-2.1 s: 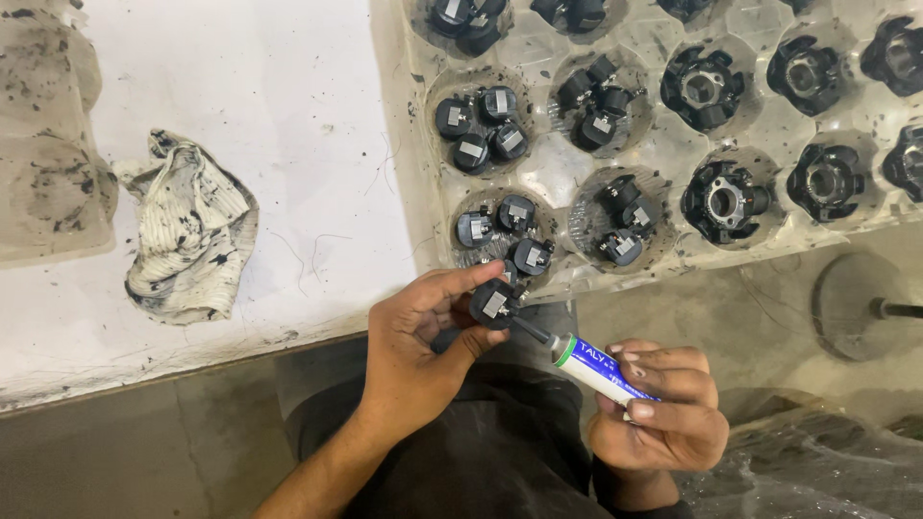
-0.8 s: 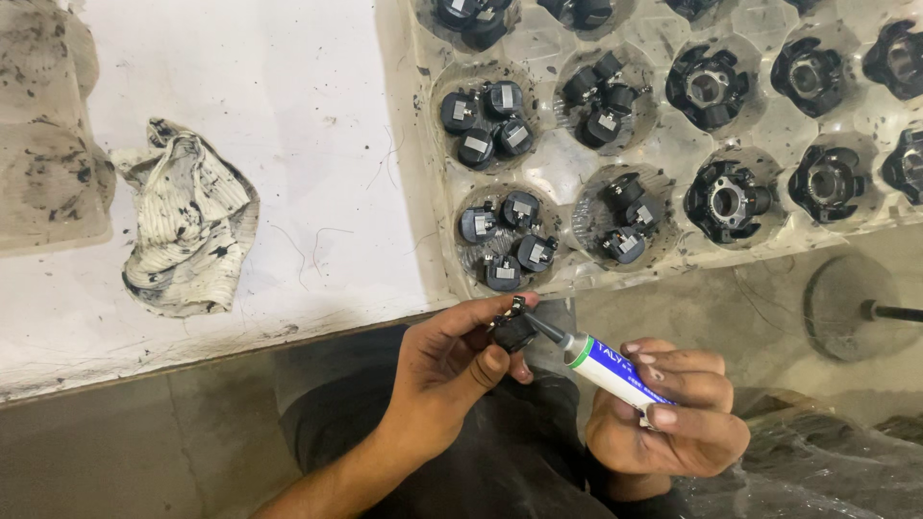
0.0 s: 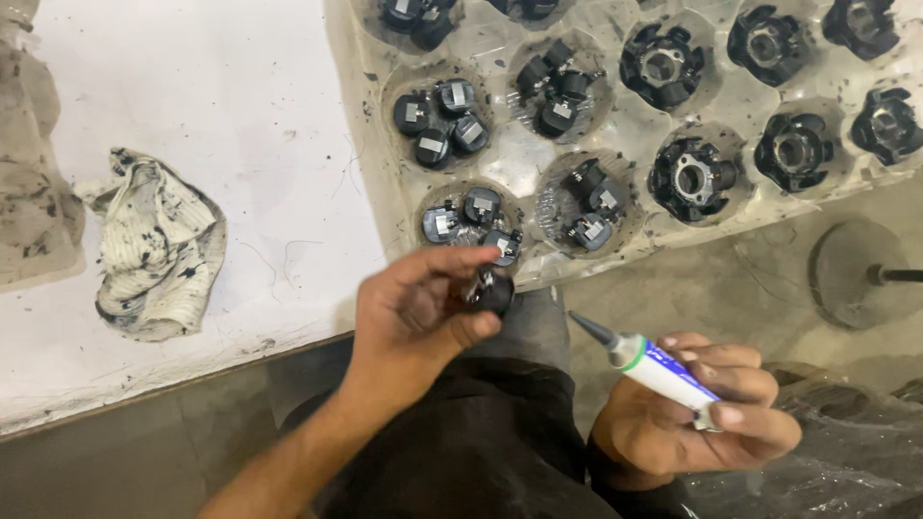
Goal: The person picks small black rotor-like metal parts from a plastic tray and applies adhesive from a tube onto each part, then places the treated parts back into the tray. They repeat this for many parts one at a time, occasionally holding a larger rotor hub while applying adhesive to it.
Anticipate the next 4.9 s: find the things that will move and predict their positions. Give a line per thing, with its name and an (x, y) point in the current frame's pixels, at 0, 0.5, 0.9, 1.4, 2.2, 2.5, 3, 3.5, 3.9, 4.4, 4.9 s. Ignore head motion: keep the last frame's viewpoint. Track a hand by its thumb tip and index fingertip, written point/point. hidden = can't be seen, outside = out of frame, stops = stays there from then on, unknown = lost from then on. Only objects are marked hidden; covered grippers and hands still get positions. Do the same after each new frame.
white and blue adhesive tube: (663, 373) (719, 360) (712, 357) (695, 353) (575, 357) (575, 356) (562, 361) (560, 356) (560, 354) (550, 352) (572, 358)
small black coil: (490, 294) (548, 213) stops
small black coil: (584, 179) (584, 179) (584, 179) (533, 219) (439, 294) (431, 299) (445, 309) (450, 307) (450, 304) (454, 300) (470, 328)
left hand: (504, 300)/(501, 236) (532, 233)/(520, 203) (528, 226)/(520, 197) (564, 188)/(541, 166) (458, 327)/(427, 280) (456, 324)/(433, 277) (447, 326)/(434, 275) (457, 334)/(446, 269) (457, 331)/(444, 265) (465, 329)/(449, 266) (460, 353)/(469, 296)
right hand: (671, 399)/(722, 401) (736, 380)/(783, 391) (731, 377)/(780, 383) (717, 381)/(760, 380) (585, 379)/(623, 367) (583, 376)/(625, 367) (576, 371)/(618, 379) (572, 361)/(610, 379) (574, 362)/(609, 379) (565, 363)/(600, 371) (590, 380)/(634, 380)

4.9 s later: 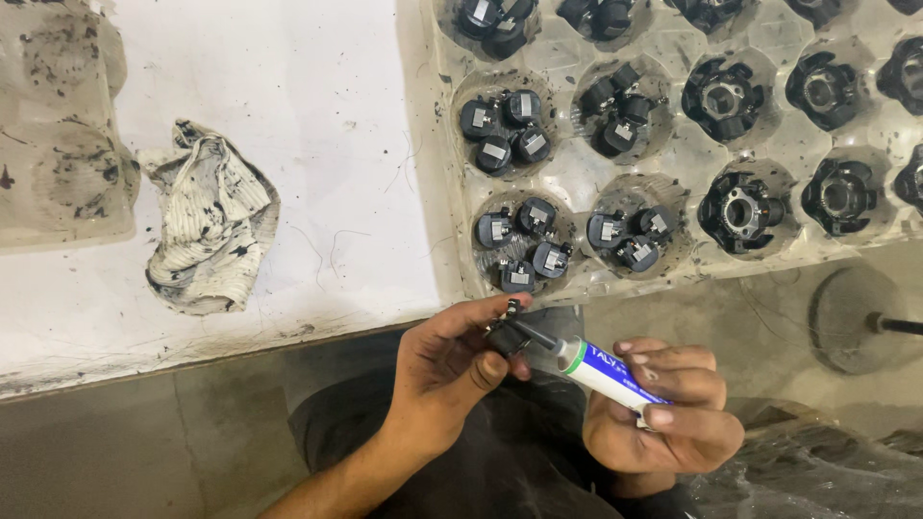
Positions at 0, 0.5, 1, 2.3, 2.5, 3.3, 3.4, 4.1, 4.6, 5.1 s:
white and blue adhesive tube: (606, 375) (601, 367) (629, 378) (778, 398) (800, 407) (776, 396) (746, 384) (607, 393) (585, 392) (592, 391)
small black coil: (508, 334) (509, 331) (503, 325) hidden hidden hidden (629, 196) stops
black spoked rotor hub with metal ring: (738, 212) (738, 212) (738, 212) (738, 212) (739, 216) (777, 239) (713, 289) (495, 304) (509, 308) (509, 300)
left hand: (497, 358)/(508, 303) (489, 353)/(506, 305) (503, 325)/(519, 271) (611, 176)/(622, 168) (687, 200)/(705, 180) (733, 239)/(666, 253) (658, 257)/(622, 280) (477, 353)/(494, 264) (488, 337)/(514, 286) (497, 319)/(526, 276)
right hand: (623, 398)/(667, 402) (619, 384)/(658, 397) (653, 397)/(696, 402) (802, 422)/(841, 424) (818, 434)/(854, 433) (794, 421)/(821, 414) (760, 412)/(785, 408) (616, 412)/(660, 421) (590, 406)/(623, 423) (596, 407)/(625, 426)

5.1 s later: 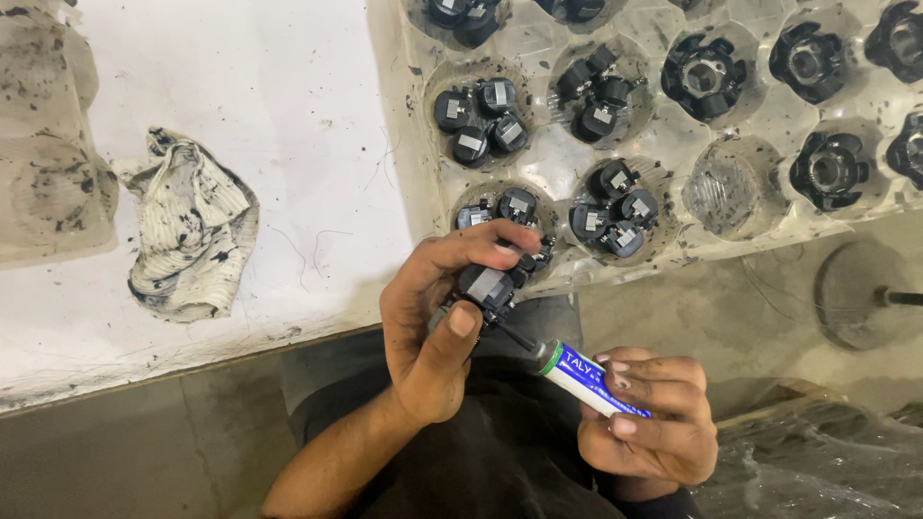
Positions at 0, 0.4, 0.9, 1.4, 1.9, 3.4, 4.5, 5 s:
white and blue adhesive tube: (584, 379) (591, 384) (615, 384) (593, 372) (756, 426) (734, 384) (714, 365) (709, 359)
black spoked rotor hub with metal ring: (483, 291) (476, 297) (472, 296) (473, 294) (526, 235) (724, 195) stops
left hand: (473, 311)/(505, 266) (402, 279)/(462, 237) (404, 277)/(459, 231) (406, 272)/(465, 236) (490, 188)/(549, 170) (592, 243)/(589, 241) (572, 259)/(573, 237) (562, 251)/(559, 249)
right hand: (589, 395)/(617, 413) (590, 404)/(625, 417) (626, 396)/(671, 414) (599, 388)/(640, 405) (740, 429)/(803, 454) (745, 405)/(776, 411) (728, 387)/(764, 390) (723, 381)/(757, 386)

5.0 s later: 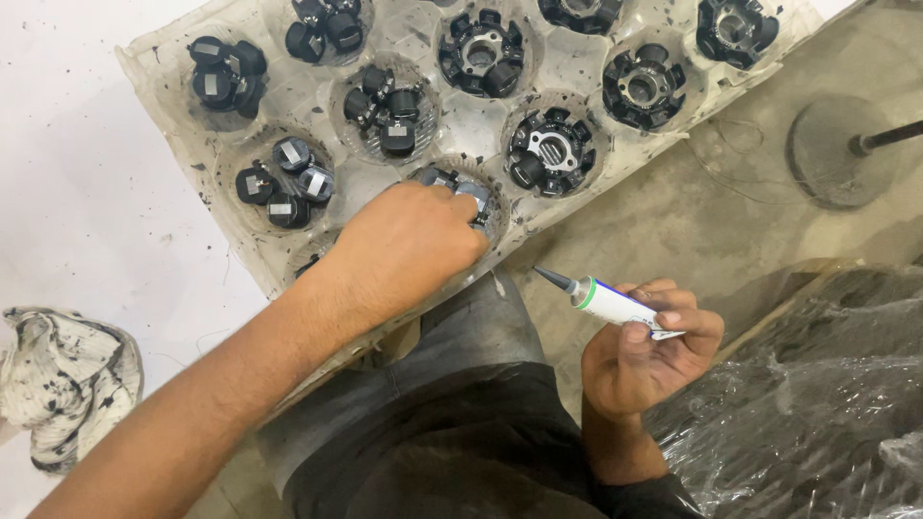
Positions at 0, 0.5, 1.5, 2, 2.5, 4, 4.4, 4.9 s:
white and blue adhesive tube: (617, 306) (608, 295) (520, 350) (468, 362) (466, 361) (488, 357) (480, 354) (468, 366)
small black coil: hidden hidden (255, 393) (277, 372) (283, 380) (326, 378) (340, 378) (285, 403)
left hand: (444, 256)/(442, 255) (460, 280)/(452, 270) (314, 395)/(297, 339) (342, 360)/(306, 328) (359, 372)/(319, 328) (382, 382)/(376, 324) (383, 386)/(390, 332) (334, 393)/(370, 339)
right hand: (636, 323)/(669, 314) (628, 311)/(661, 304) (531, 369)/(560, 347) (480, 377)/(515, 361) (481, 366)/(514, 365) (493, 374)/(544, 362) (493, 354)/(528, 360) (483, 370)/(517, 371)

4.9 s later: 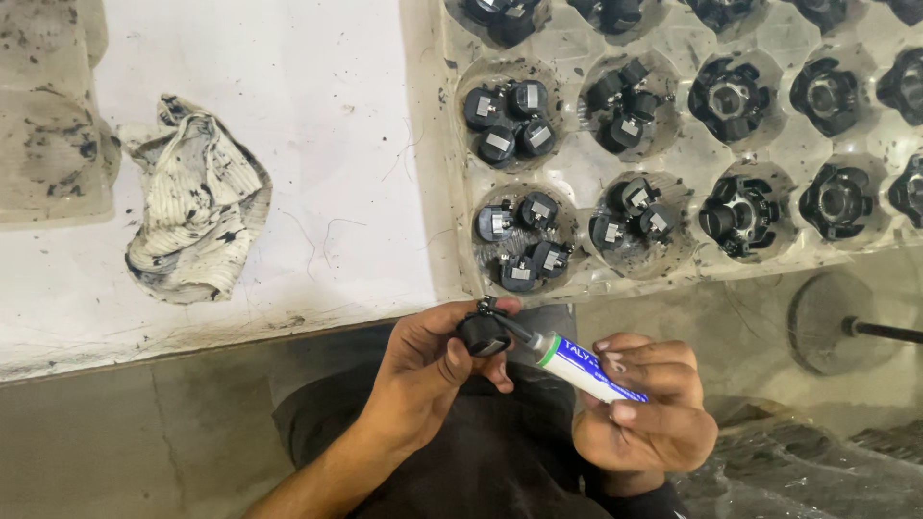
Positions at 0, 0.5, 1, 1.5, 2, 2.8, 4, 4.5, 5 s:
white and blue adhesive tube: (580, 369) (769, 411) (747, 412) (787, 419) (769, 416) (597, 387) (596, 383) (615, 385) (603, 378)
small black coil: (483, 333) (630, 268) (639, 265) (635, 258) stops
small black coil: (656, 222) (656, 222) (656, 222) (680, 202) (713, 176) (506, 317) (504, 302) (523, 331) (514, 327)
left hand: (462, 338)/(500, 302) (572, 290)/(604, 255) (579, 250)/(606, 253) (611, 230)/(623, 230) (689, 190)/(694, 177) (498, 333)/(502, 286) (503, 331)/(510, 260) (509, 355)/(523, 302) (493, 352)/(512, 302)
right hand: (594, 379)/(633, 395) (780, 426)/(810, 451) (763, 432)/(805, 458) (801, 440)/(837, 457) (776, 433)/(804, 439) (604, 398)/(650, 420) (607, 400)/(627, 418) (627, 399)/(671, 422) (609, 389)/(644, 410)

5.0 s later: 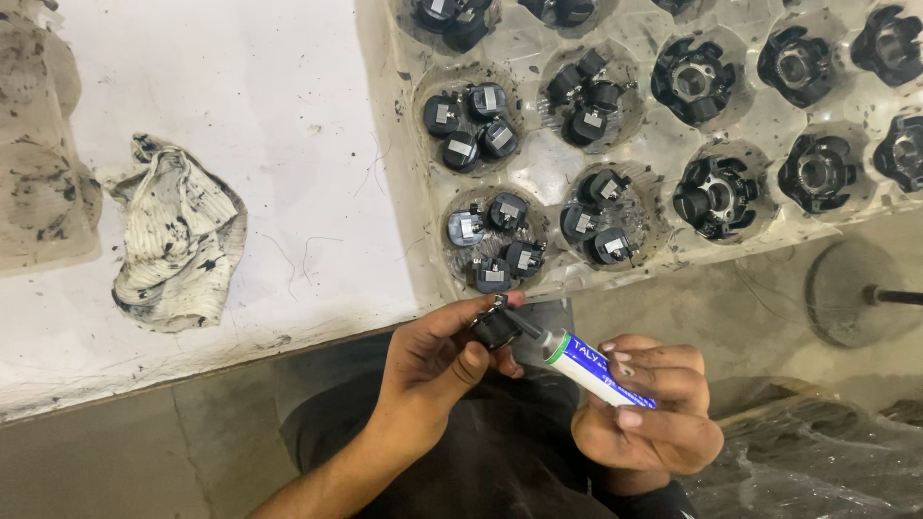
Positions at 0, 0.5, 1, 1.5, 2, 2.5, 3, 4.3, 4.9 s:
white and blue adhesive tube: (590, 371) (767, 419) (888, 436) (833, 411) (795, 368) (614, 367) (582, 379) (596, 380) (595, 375)
small black coil: (493, 327) (535, 277) (589, 248) (636, 223) stops
black spoked rotor hub with metal ring: (692, 81) (692, 81) (692, 81) (692, 81) (695, 99) (534, 260) (489, 278) (465, 283) (464, 293)
left hand: (475, 353)/(493, 303) (551, 302)/(549, 234) (608, 248)/(597, 214) (651, 110)/(663, 92) (666, 140)/(664, 91) (480, 305)/(480, 187) (457, 298)/(484, 260) (398, 274)/(451, 221) (408, 280)/(462, 236)
right hand: (598, 382)/(632, 400) (750, 413)/(804, 436) (903, 460)/outside (846, 429)/(879, 450) (806, 392)/(826, 390) (635, 386)/(671, 386) (585, 389)/(625, 407) (603, 388)/(638, 406) (603, 377)/(652, 405)

